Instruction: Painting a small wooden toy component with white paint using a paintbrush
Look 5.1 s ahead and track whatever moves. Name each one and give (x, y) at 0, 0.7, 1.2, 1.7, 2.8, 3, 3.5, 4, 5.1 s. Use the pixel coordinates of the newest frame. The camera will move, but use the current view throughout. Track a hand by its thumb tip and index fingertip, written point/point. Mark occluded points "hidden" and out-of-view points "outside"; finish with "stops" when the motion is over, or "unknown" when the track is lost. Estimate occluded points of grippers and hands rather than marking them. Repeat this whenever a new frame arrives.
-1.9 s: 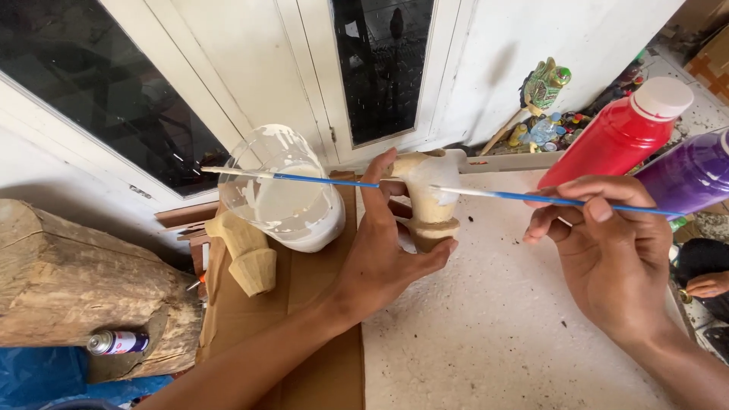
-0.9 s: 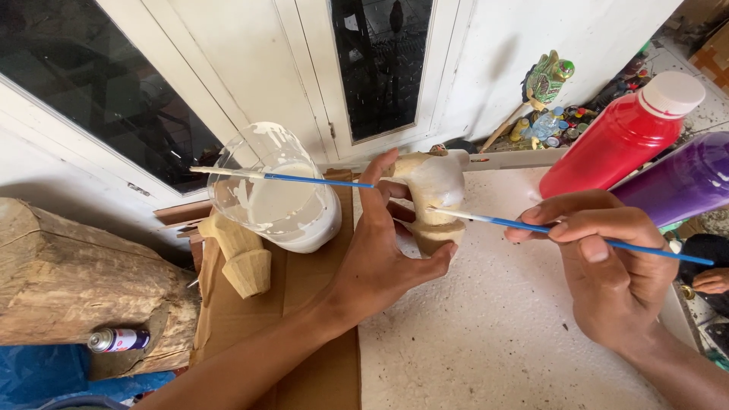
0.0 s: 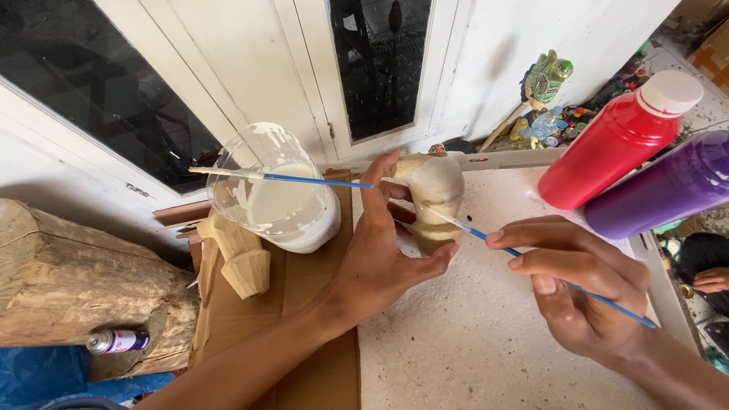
blue-handled paintbrush: (540, 266) (589, 252) (542, 223) (516, 256) (528, 264) (540, 265) (551, 257) (564, 259) (593, 230)
left hand: (453, 251)/(399, 155) (450, 249)/(394, 154) (446, 244)/(393, 149) (448, 246)/(393, 150) (442, 243)/(390, 150) (443, 241)/(388, 151) (443, 244)/(389, 149) (443, 244)/(395, 153) (434, 246)/(390, 151)
right hand: (544, 277)/(516, 266) (531, 233)/(566, 243) (484, 213)/(503, 216) (471, 237)/(471, 231) (487, 243)/(483, 236) (493, 243)/(492, 238) (500, 236)/(498, 228) (508, 231)/(506, 223) (535, 200)/(523, 213)

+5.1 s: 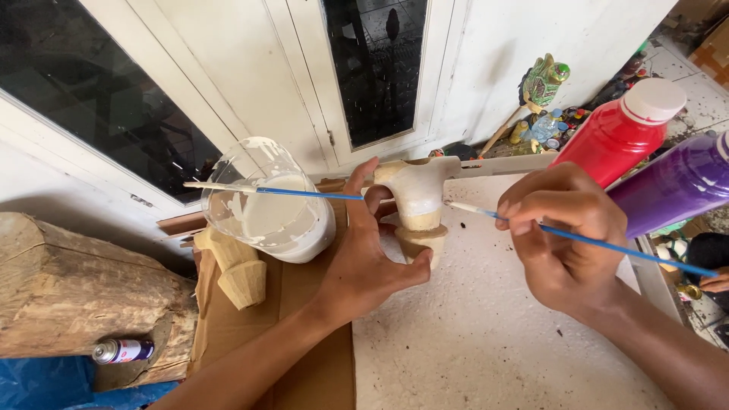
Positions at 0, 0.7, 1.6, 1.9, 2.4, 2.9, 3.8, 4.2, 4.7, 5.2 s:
T-shaped wooden toy torso, partly painted white: (418, 206) (418, 206) (417, 199) (418, 192) (412, 186) stops
blue-handled paintbrush: (580, 238) (586, 217) (576, 182) (603, 197) (549, 177) (522, 232) (556, 220) (536, 226) (535, 229) (528, 218)
left hand: (425, 255)/(381, 161) (425, 254)/(381, 160) (427, 246)/(376, 154) (429, 240)/(374, 150) (424, 235)/(368, 144) stops
right hand: (522, 209)/(511, 221) (524, 196)/(533, 199) (539, 170)/(525, 164) (557, 177)/(532, 168) (525, 168)/(501, 164) (471, 220)/(460, 212) (498, 188)/(486, 193) (482, 207)/(472, 206) (482, 211)/(470, 211) (480, 206)/(468, 199)

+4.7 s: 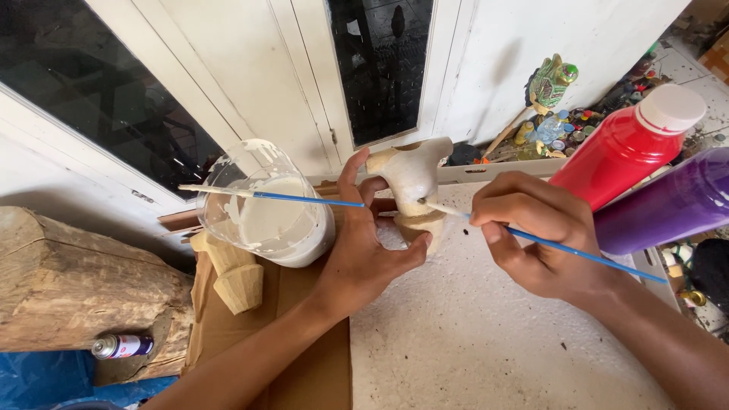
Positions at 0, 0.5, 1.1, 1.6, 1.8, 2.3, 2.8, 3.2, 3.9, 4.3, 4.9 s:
blue-handled paintbrush: (542, 241) (535, 230) (527, 213) (564, 190) (550, 197) (555, 192) (561, 189) (579, 195) (540, 213) (591, 199) (569, 204)
right hand: (487, 222)/(474, 220) (484, 216)/(472, 209) (478, 202)/(471, 191) (517, 177)/(504, 169) (498, 182)/(484, 175) (508, 179)/(504, 173) (516, 176)/(501, 172) (525, 178)/(512, 178) (488, 204)/(477, 198) (534, 177)/(520, 179) (517, 183)/(501, 188)

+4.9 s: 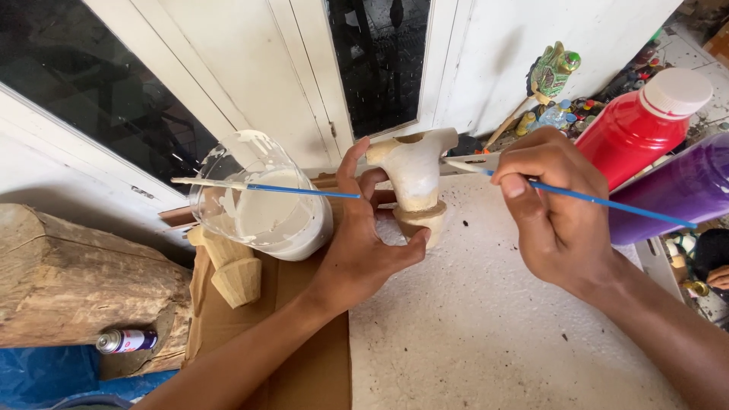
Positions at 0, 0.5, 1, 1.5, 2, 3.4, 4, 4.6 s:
blue-handled paintbrush: (568, 194) (562, 202) (546, 221) (594, 189) (565, 179) (586, 170) (562, 174) (564, 176)
right hand: (515, 173)/(499, 179) (508, 186)/(489, 185) (493, 210)/(478, 206) (532, 166)/(517, 181) (517, 165)/(500, 173) (536, 151)/(522, 157) (517, 162)/(518, 158) (517, 157)/(513, 157)

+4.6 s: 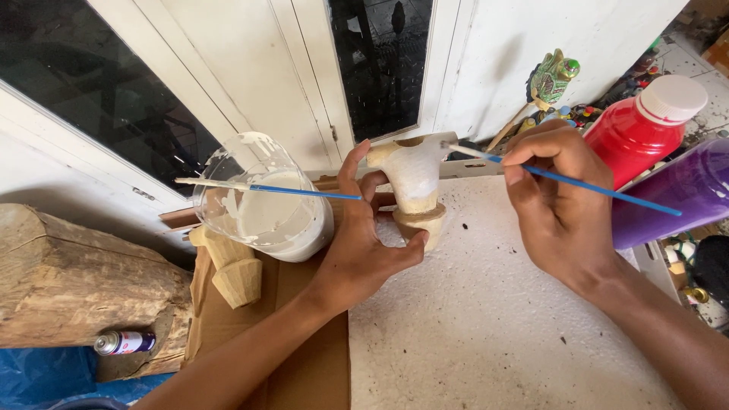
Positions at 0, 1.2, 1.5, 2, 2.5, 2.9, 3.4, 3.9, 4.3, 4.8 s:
blue-handled paintbrush: (562, 179) (577, 195) (540, 221) (550, 219) (520, 241) (512, 254) (511, 262) (556, 239) (568, 207) (569, 185)
left hand: (422, 238)/(371, 143) (423, 238)/(370, 143) (422, 238)/(371, 141) (421, 235)/(371, 142) (431, 229)/(369, 145) (431, 229)/(368, 147) (434, 228)/(370, 147) (428, 232)/(370, 146) (427, 235)/(371, 145) (427, 239)/(372, 146)
right hand: (515, 160)/(511, 160) (522, 166)/(516, 173) (496, 208)/(479, 202) (507, 205)/(488, 199) (479, 223)/(461, 215) (467, 240)/(451, 226) (468, 244)/(460, 232) (506, 212)/(491, 207) (522, 183)/(504, 184) (524, 163)/(509, 168)

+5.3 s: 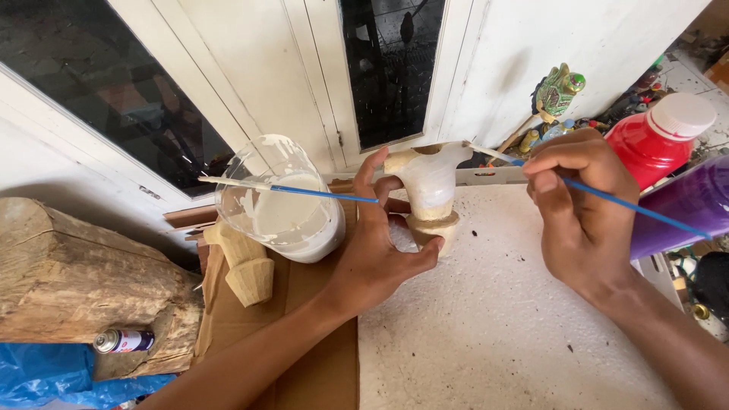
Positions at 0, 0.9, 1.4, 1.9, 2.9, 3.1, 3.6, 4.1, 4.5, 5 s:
blue-handled paintbrush: (587, 189) (585, 188) (586, 210) (590, 189) (596, 183) (588, 180) (560, 221) (575, 224) (594, 220) (600, 210)
right hand: (546, 166)/(533, 168) (546, 166)/(531, 167) (540, 188)/(519, 185) (546, 166)/(530, 171) (554, 165)/(542, 162) (546, 160)/(534, 161) (513, 200)/(499, 199) (524, 206)/(509, 204) (541, 194)/(525, 200) (544, 183)/(527, 191)

